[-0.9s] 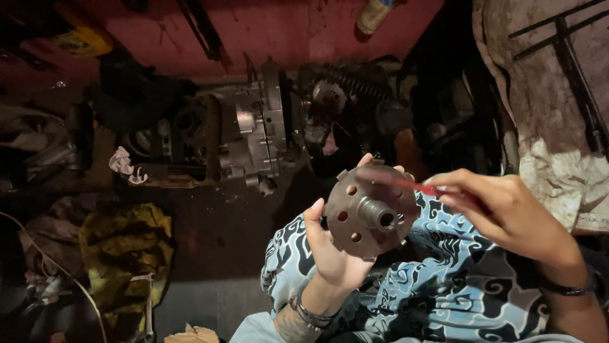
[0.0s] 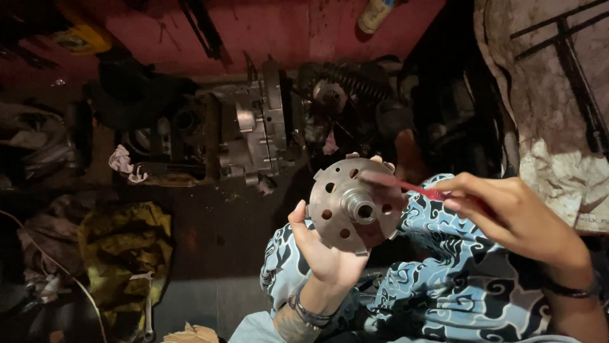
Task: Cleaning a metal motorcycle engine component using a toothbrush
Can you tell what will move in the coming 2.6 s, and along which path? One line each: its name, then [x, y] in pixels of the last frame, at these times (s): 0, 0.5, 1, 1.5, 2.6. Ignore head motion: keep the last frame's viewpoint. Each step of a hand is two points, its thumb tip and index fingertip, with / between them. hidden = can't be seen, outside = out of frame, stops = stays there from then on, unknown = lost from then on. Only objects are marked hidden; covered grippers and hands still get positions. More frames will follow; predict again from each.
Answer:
round perforated metal clutch plate with shaft: [356, 205] [353, 203] [358, 206] [372, 212] [358, 206]
red toothbrush: [423, 191] [419, 198] [420, 190] [425, 179] [422, 186]
left hand: [308, 201]/[357, 162] [303, 202]/[350, 169] [309, 203]/[360, 169] [322, 204]/[362, 184] [308, 205]/[354, 168]
right hand: [453, 208]/[437, 191] [450, 213]/[433, 196] [449, 208]/[430, 189] [453, 200]/[435, 178] [449, 204]/[428, 185]

